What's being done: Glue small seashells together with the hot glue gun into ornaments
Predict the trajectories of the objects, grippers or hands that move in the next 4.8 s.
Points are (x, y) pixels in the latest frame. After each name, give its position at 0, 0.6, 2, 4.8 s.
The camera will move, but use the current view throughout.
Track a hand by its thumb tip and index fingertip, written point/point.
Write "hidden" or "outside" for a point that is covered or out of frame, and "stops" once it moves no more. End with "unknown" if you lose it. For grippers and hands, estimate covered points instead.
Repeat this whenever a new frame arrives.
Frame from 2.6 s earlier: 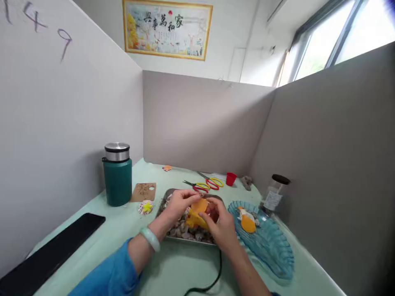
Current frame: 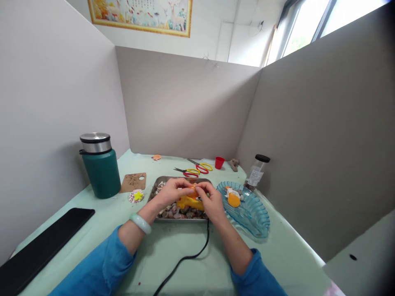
orange scallop shell ornament: (193, 192) (194, 192) (193, 194) (200, 172)
left hand: (194, 190)/(193, 190) (193, 187)/(192, 190) (192, 186)/(190, 190) (203, 167)/(203, 169)

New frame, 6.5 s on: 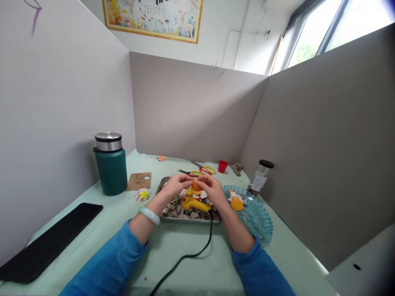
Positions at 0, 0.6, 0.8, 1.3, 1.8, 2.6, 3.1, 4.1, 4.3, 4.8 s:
right hand: (198, 182)/(199, 180) (200, 182)/(199, 181) (200, 183)/(199, 183) (200, 181)/(200, 183) (200, 183)/(199, 185) (200, 185)/(199, 188) (199, 186)/(200, 190) stops

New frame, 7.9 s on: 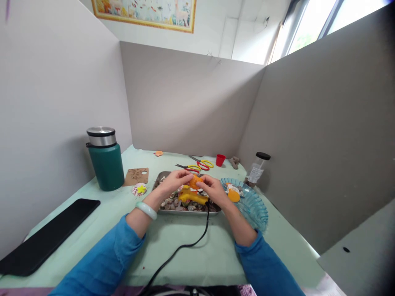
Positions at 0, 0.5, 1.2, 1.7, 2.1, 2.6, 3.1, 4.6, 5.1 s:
right hand: (197, 183)/(198, 186) (194, 187)/(195, 189) (194, 187)/(196, 191) (197, 185)/(198, 188) (195, 187)/(198, 191) (201, 181)/(203, 186) (200, 182)/(202, 186) (200, 182)/(194, 179) (203, 183)/(198, 172)

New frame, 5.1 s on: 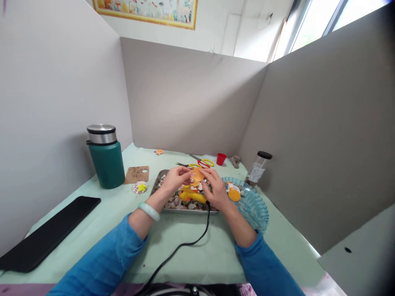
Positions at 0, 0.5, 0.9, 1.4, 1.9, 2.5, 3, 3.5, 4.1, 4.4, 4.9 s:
orange scallop shell ornament: (197, 175) (196, 176) (199, 174) (202, 175) (201, 175) (199, 177) (199, 178) (198, 176) (235, 189) stops
left hand: (195, 173)/(192, 173) (195, 174)/(191, 173) (196, 175)/(192, 174) (197, 178)/(199, 178) (197, 179)/(200, 179) (196, 173)/(194, 175) (197, 174)/(198, 175) (196, 173)/(195, 176) (195, 171)/(194, 172) (197, 173)/(196, 175) (198, 174)/(196, 176)
right hand: (204, 182)/(199, 170) (202, 184)/(197, 171) (201, 184)/(194, 176) (200, 180)/(200, 182) (201, 180)/(201, 183) (201, 182)/(198, 177) (203, 179)/(200, 180) (197, 183)/(201, 173) (233, 189)/(239, 191) (233, 194)/(240, 195) (232, 194)/(239, 191)

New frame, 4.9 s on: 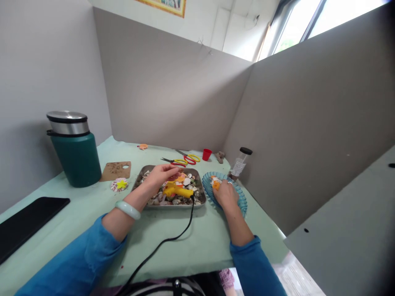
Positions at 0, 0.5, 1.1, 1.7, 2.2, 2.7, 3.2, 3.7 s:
left hand: (182, 169)/(181, 172) (183, 170)/(182, 174) (182, 171)/(181, 174) (182, 170)/(179, 174) (180, 169)/(178, 173) (180, 169)/(178, 173) (178, 167)/(176, 170) (166, 162)/(161, 164)
right hand: (216, 188)/(222, 185) (212, 188)/(223, 184) (215, 188)/(223, 188) (218, 184)/(223, 189) (215, 187)/(222, 186) (217, 185)/(222, 191) (219, 182)/(222, 187) (183, 198)/(186, 192)

